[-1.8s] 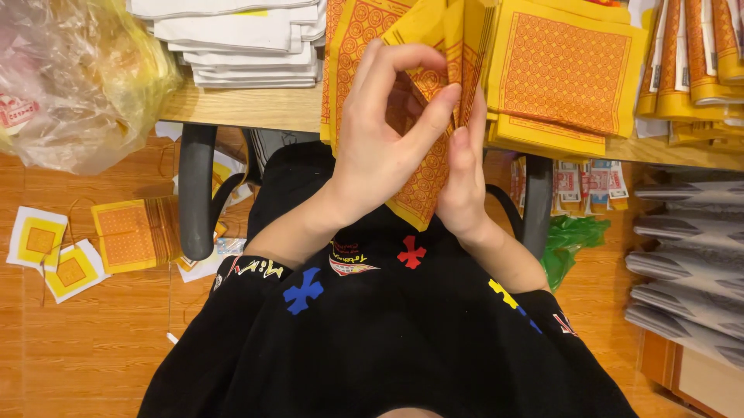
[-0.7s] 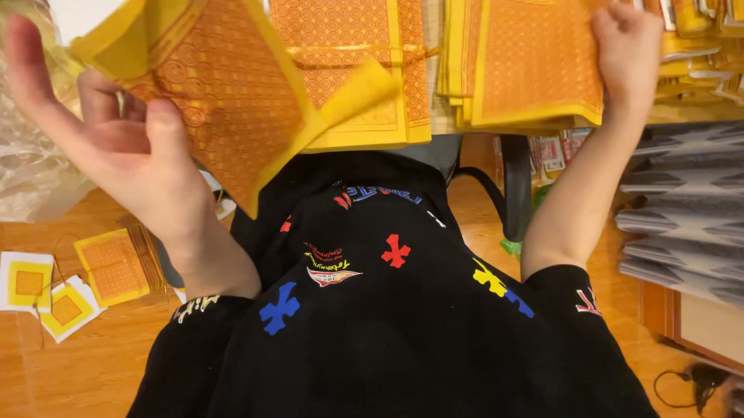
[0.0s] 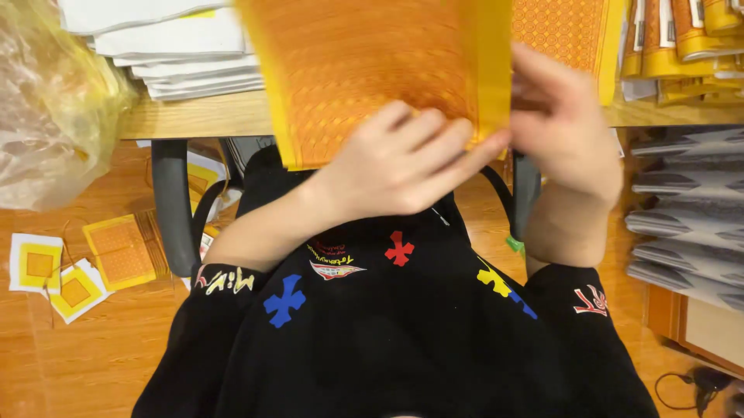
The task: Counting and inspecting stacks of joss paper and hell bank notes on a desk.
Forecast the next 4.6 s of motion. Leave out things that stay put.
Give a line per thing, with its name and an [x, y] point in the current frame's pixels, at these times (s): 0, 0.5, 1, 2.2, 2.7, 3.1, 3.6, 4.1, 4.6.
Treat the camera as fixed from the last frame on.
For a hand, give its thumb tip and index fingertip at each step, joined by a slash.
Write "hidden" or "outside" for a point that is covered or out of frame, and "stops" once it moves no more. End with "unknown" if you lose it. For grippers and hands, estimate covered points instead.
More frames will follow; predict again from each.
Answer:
orange and yellow joss paper stack: [384, 64] [554, 41] [530, 40] stops
orange and yellow joss paper stack: [291, 35] [291, 35] [342, 58] [327, 93] [357, 68] [377, 65] [373, 71] [365, 79] [369, 79]
left hand: [471, 152]/[490, 138] [367, 156]/[377, 115] [346, 132]/[348, 112] [355, 77]/[362, 50] [402, 99]/[379, 10] [401, 101]/[383, 11] [397, 103]/[377, 12] [397, 106]/[369, 16] [394, 105]/[366, 16]
right hand: [496, 111]/[473, 70] [611, 44]/[614, 38] [554, 62]/[544, 48] [410, 53]/outside [387, 144]/[417, 20] [400, 143]/[425, 28] [400, 143]/[427, 30] [389, 146]/[412, 30] [388, 144]/[412, 30]

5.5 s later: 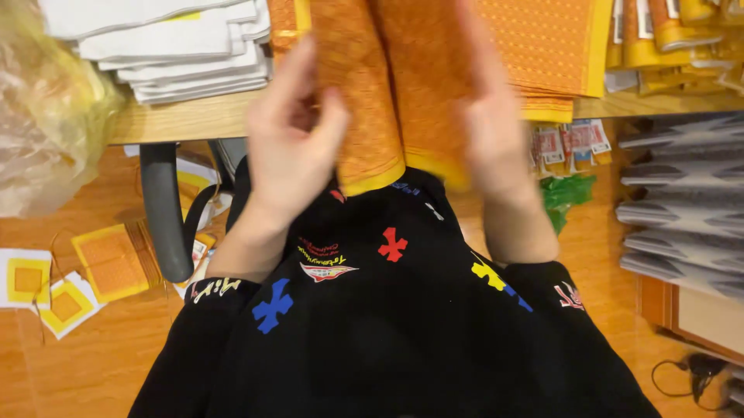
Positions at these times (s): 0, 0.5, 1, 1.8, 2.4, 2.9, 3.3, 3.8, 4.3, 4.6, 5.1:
orange and yellow joss paper stack: [378, 87] [277, 85] [345, 30] [527, 39] [518, 36] stops
orange and yellow joss paper stack: [286, 29] [286, 29] [286, 29] [286, 29] [286, 29] [345, 67] [334, 88] [344, 129] [445, 152] [492, 58] [351, 71]
left hand: [331, 94]/[310, 42] [222, 58]/outside [339, 105]/[335, 72] [369, 153]/[381, 93] [352, 149]/[318, 65] [312, 84]/[287, 39] [320, 101]/[324, 82] [317, 130]/[315, 103] [350, 167]/[350, 152] [357, 126]/[363, 111] [374, 92]/[377, 55]
right hand: [464, 101]/[469, 10] [581, 33]/[593, 10] [611, 23]/[584, 9] [586, 51]/[607, 12] [539, 55]/[552, 23] [378, 153]/[383, 89] [371, 170]/[353, 137] [390, 125]/[382, 122] [495, 136]/[490, 135] [529, 93]/[525, 70] [350, 152]/[401, 53]

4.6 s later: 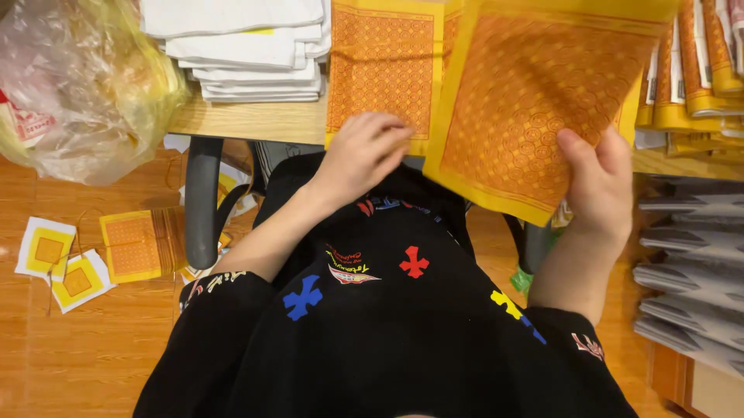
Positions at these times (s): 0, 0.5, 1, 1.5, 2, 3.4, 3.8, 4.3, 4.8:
orange and yellow joss paper stack: [541, 99] [431, 86] [451, 97] [450, 94] [446, 94] [332, 88] [440, 76] [537, 91] [564, 91]
left hand: [403, 144]/[411, 131] [439, 111]/[444, 81] [460, 120]/[454, 57] [462, 118]/[446, 49] [449, 113]/[437, 52] [301, 61]/[306, 42] [422, 114]/[444, 95] [456, 169]/[497, 148] [384, 157]/[400, 129]
right hand: [567, 136]/[565, 114] [397, 165]/[463, 83] [464, 139]/[480, 77] [445, 142]/[469, 73] [448, 141]/[467, 66] [615, 89]/[632, 71] [670, 83]/[613, 62] [608, 102]/[641, 68] [630, 108]/[655, 79]

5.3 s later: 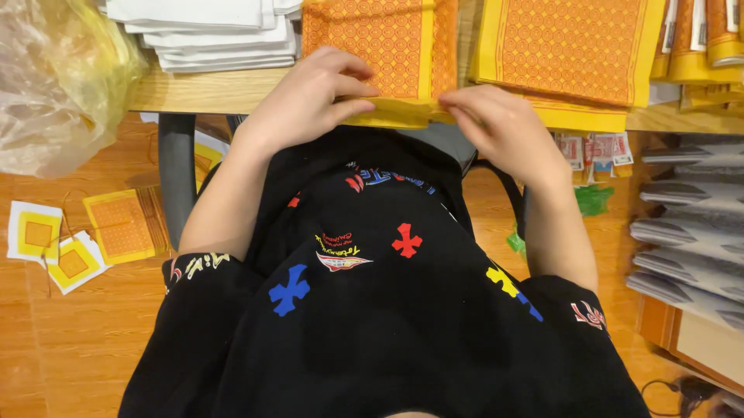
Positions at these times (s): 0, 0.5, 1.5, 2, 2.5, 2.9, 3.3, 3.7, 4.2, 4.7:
orange and yellow joss paper stack: [374, 56] [370, 70] [437, 45] [402, 59] [393, 72] [396, 76] [391, 73] [390, 81] [419, 75] [335, 77]
left hand: [372, 104]/[373, 95] [375, 131]/[376, 117] [419, 98]/[405, 42] [429, 92]/[421, 34] [424, 100]/[417, 34] [416, 95]/[420, 44] [425, 99]/[420, 36] [414, 90]/[413, 34] [378, 79]/[389, 24] [303, 34]/outside
right hand: [459, 108]/[445, 97] [424, 108]/[422, 92] [387, 146]/[435, 34] [396, 128]/[457, 19] [416, 131]/[468, 27] [420, 134]/[460, 34] [413, 131]/[455, 32] [410, 133]/[449, 32] [535, 54]/[555, 9] [634, 41]/[646, 43]

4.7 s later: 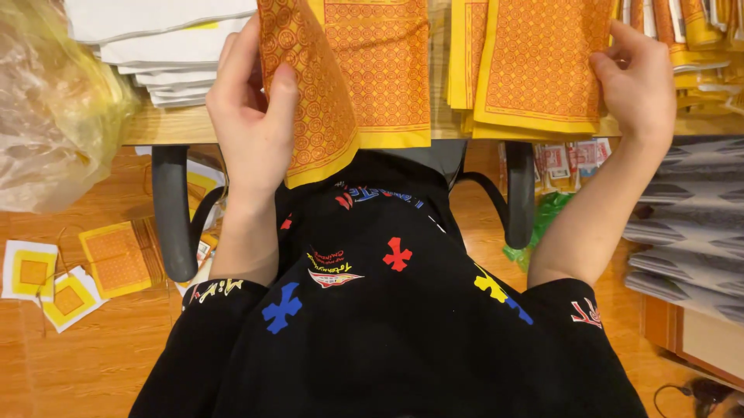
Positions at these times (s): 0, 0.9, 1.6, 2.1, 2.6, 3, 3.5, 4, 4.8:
orange and yellow joss paper stack: [308, 99] [550, 48] [539, 60] stops
orange and yellow joss paper stack: [378, 67] [378, 67] [368, 67] [389, 41] [400, 79] [402, 77] [407, 85] [396, 102] [398, 100]
left hand: [285, 63]/[271, 12] [393, 152]/[402, 111] [390, 120]/[391, 120] [315, 127]/[315, 129] [329, 85]/[273, 32] [342, 26]/[298, 15] [414, 71]/[407, 19] [415, 81]/[398, 11] [398, 78]/[375, 25]
right hand: [595, 53]/[606, 54] [611, 58]/[634, 43] [459, 101]/[446, 86] [458, 37]/[451, 29] [478, 12]/outside [456, 48]/[468, 13] [375, 121]/[445, 24] [397, 139]/[436, 32] [418, 112]/[438, 37]

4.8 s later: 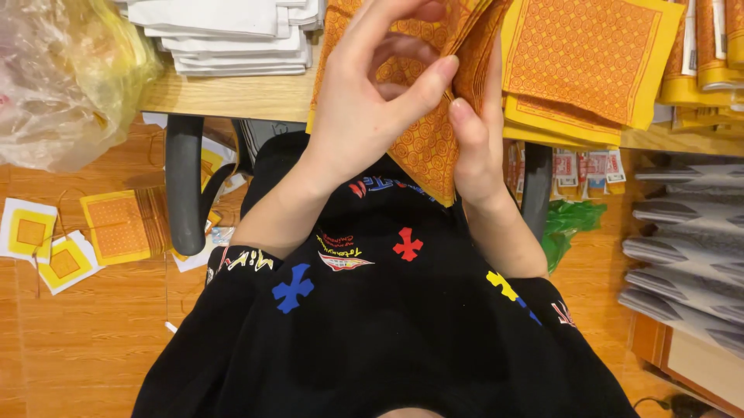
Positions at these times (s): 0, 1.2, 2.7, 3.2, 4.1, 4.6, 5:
orange and yellow joss paper stack: [448, 87] [456, 71] [603, 54] outside stops
orange and yellow joss paper stack: [331, 41] [331, 41] [331, 41] [331, 41] [474, 45] [538, 78] [514, 106]
thin orange binding strap: hidden hidden [461, 41] [461, 41] [461, 41] [335, 174] hidden
left hand: [448, 64]/[433, 5] [411, 74]/[448, 14] [536, 81]/[543, 80] [450, 166]/[473, 115] [338, 101]/[305, 75] [293, 201]/[293, 201] [146, 222]/[134, 215]
right hand: [459, 103]/[488, 27] [439, 111]/[471, 32] [655, 62]/[658, 42] [694, 54]/[695, 46] [577, 30]/outside [638, 83]/[666, 38] [574, 83]/[583, 42]

